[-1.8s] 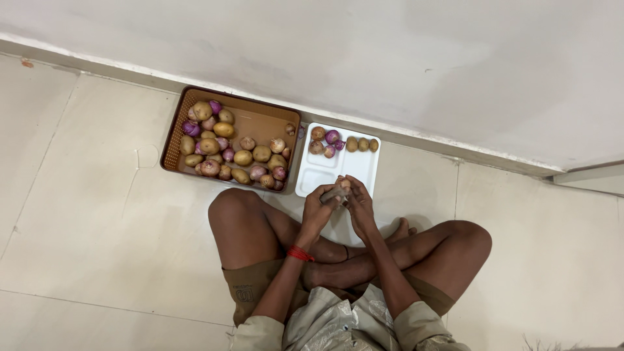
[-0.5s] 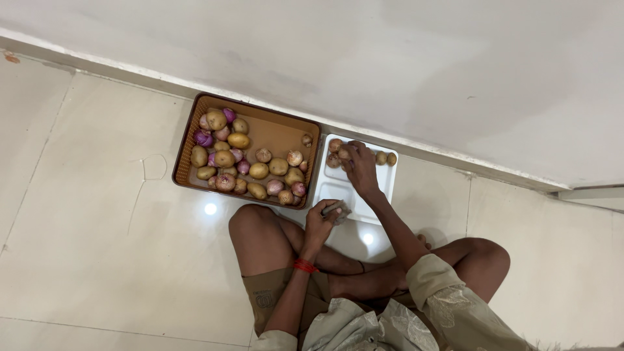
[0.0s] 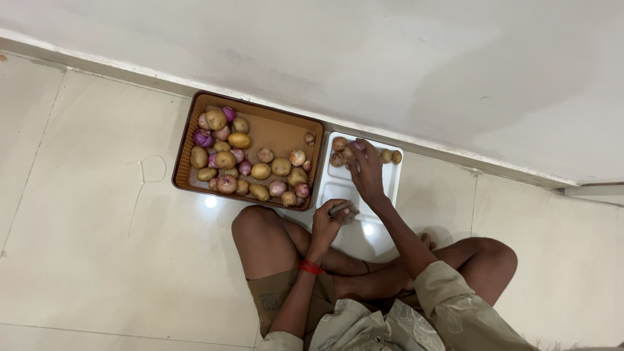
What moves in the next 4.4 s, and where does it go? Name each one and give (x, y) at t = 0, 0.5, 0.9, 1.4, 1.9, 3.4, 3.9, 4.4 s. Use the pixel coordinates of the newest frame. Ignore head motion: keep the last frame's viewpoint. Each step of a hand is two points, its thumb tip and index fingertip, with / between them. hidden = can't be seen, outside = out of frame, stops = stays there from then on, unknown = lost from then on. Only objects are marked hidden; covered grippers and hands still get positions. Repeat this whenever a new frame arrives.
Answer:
small pale brown onion: (349, 152) (364, 149) stops
yellow-brown potato: (259, 192) (259, 192) (259, 192) (308, 192) (433, 198) (452, 177) (456, 183) (451, 180)
small grey scrub pad: (345, 211) (343, 212) (359, 207) (382, 198) (413, 186) (465, 188) (449, 179) (442, 173)
left hand: (348, 210)/(348, 203) (354, 214)/(353, 207) (356, 207)/(358, 200) (364, 222)/(365, 213) (410, 194)/(404, 180) (457, 192)/(474, 181) (446, 190)/(462, 173) (441, 180)/(456, 165)
right hand: (348, 161)/(349, 145) (303, 169)/(298, 164) (279, 201)/(257, 187) (317, 202)/(307, 175) (447, 204)/(430, 186) (462, 186)/(445, 171) (465, 185)/(443, 171) (462, 184)/(440, 171)

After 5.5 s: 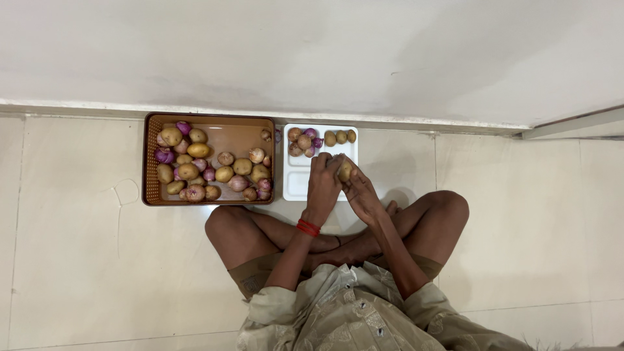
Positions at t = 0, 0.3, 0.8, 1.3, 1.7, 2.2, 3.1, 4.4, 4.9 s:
yellow-brown potato: (344, 171) (345, 171) (342, 173) (344, 175) (344, 173) (347, 176) (345, 173) (344, 181) (343, 188)
small grey scrub pad: (335, 163) (336, 166) (332, 165) (332, 173) (332, 173) (337, 176) (343, 184) (338, 185) (336, 181)
left hand: (339, 177)/(343, 160) (337, 177)/(345, 162) (333, 178)/(340, 158) (328, 175)/(336, 159) (331, 181)/(338, 166) (335, 185)/(345, 170) (338, 193)/(349, 177) (336, 197)/(349, 183) (333, 193)/(344, 180)
right hand: (355, 169)/(341, 158) (355, 172)/(343, 160) (351, 175)/(341, 162) (355, 181)/(346, 163) (356, 177)/(345, 165) (357, 175)/(344, 165) (358, 177)/(346, 166) (347, 192)/(344, 172) (343, 196)/(341, 176)

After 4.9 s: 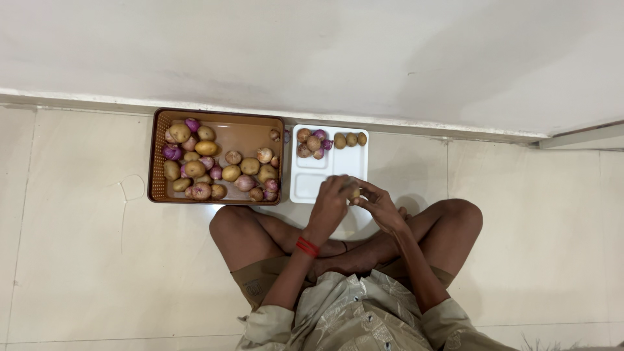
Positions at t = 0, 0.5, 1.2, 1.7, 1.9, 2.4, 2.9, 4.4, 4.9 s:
yellow-brown potato: (354, 192) (354, 190) (361, 193) (355, 195) (357, 192) (355, 195) (361, 189) stops
small grey scrub pad: (348, 185) (347, 182) (356, 192) (350, 187) (348, 188) (344, 190) (346, 190) (362, 192) (352, 188)
left hand: (344, 197)/(356, 184) (344, 195)/(357, 180) (349, 202)/(363, 187) (349, 196)/(357, 182) (352, 206)/(363, 191) (343, 185)/(350, 180) (347, 195)/(355, 183) (355, 204)/(363, 188) (352, 199)/(359, 182)
right hand: (354, 201)/(353, 180) (356, 199)/(353, 181) (364, 199)/(358, 182) (356, 206)/(355, 183) (357, 206)/(356, 182) (357, 206)/(360, 176) (373, 189)/(360, 178) (377, 187)/(363, 177) (372, 187)/(361, 175)

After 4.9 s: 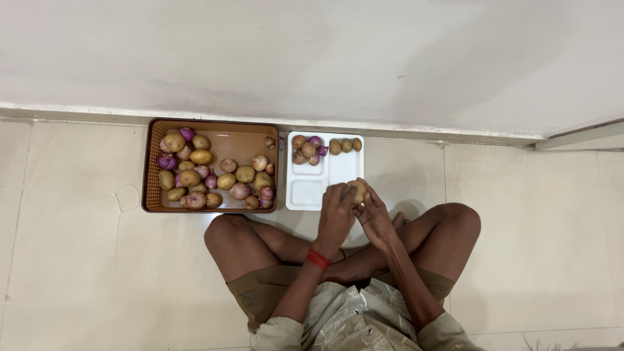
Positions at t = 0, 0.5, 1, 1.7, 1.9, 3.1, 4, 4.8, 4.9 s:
yellow-brown potato: (357, 192) (361, 193) (359, 198) (359, 198) (363, 200) (357, 193) (357, 198) (354, 176) (352, 177)
small grey scrub pad: (347, 194) (338, 205) (335, 201) (351, 193) (356, 198) (358, 202) (352, 195) stops
left hand: (348, 205)/(354, 188) (339, 196)/(343, 195) (336, 197)/(338, 195) (348, 208)/(356, 189) (355, 215)/(363, 197) (351, 218)/(365, 203) (345, 216)/(358, 198) (346, 193)/(349, 187) (348, 195)/(352, 189)
right hand: (368, 193)/(357, 181) (377, 193)/(358, 184) (375, 193)/(356, 185) (369, 197)/(356, 189) (370, 196)/(360, 193) (368, 199)/(357, 191) (363, 199)/(355, 185) (364, 176)/(353, 168) (364, 178)/(351, 171)

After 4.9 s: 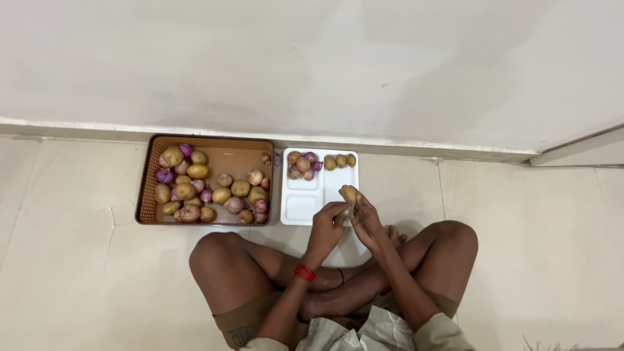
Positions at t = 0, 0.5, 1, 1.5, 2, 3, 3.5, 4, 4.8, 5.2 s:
yellow-brown potato: (349, 195) (346, 202) (343, 207) (344, 206) (347, 207) (352, 206) (352, 208) (355, 213) stops
small grey scrub pad: (346, 211) (337, 202) (337, 208) (335, 203) (337, 204) (347, 212) (351, 215) (346, 211) (349, 214) (343, 215)
left hand: (344, 212)/(348, 205) (337, 205)/(341, 193) (336, 223)/(346, 203) (334, 214)/(342, 199) (334, 215)/(342, 199) (341, 228)/(352, 210) (347, 229)/(357, 214) (342, 225)/(353, 210) (343, 229)/(355, 214) (339, 219)/(347, 206)
right hand: (360, 195)/(348, 189) (355, 201)/(343, 195) (354, 204)/(343, 199) (352, 203)/(341, 199) (356, 204)/(344, 202) (366, 204)/(350, 204) (368, 209)/(352, 206) (365, 207)/(349, 202) (367, 209)/(355, 205) (366, 209)/(356, 205)

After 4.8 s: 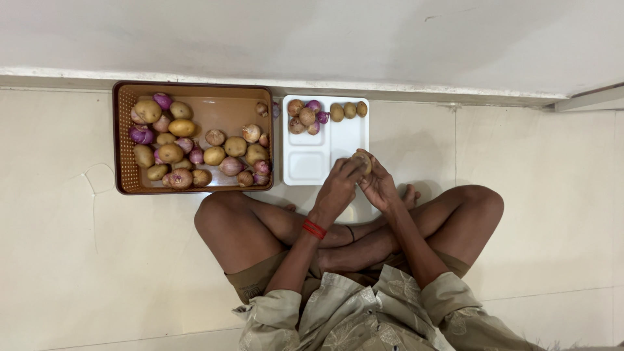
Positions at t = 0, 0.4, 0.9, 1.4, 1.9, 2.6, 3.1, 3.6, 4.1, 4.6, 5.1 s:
small grey scrub pad: (357, 166) (350, 166) (341, 164) (362, 172) (360, 166) (361, 170) (353, 166) (348, 162) (346, 164) (343, 166) (340, 169)
left hand: (349, 182)/(364, 166) (345, 171)/(354, 156) (345, 165)/(346, 152) (360, 184)/(371, 170) (355, 177)/(365, 163) (358, 183)/(367, 172) (352, 178)/(362, 167) (347, 173)/(356, 160) (343, 171)/(352, 157) (340, 165)/(348, 156) (340, 165)/(344, 160)
right hand: (374, 158)/(360, 152) (373, 158)/(361, 153) (384, 153)/(363, 151) (378, 158)/(364, 161) (374, 155)/(369, 163) (377, 158)/(359, 156) (372, 156)/(358, 154) (373, 156)/(355, 153) (370, 158)/(354, 154) (371, 159)/(353, 155) (373, 156)/(358, 151)

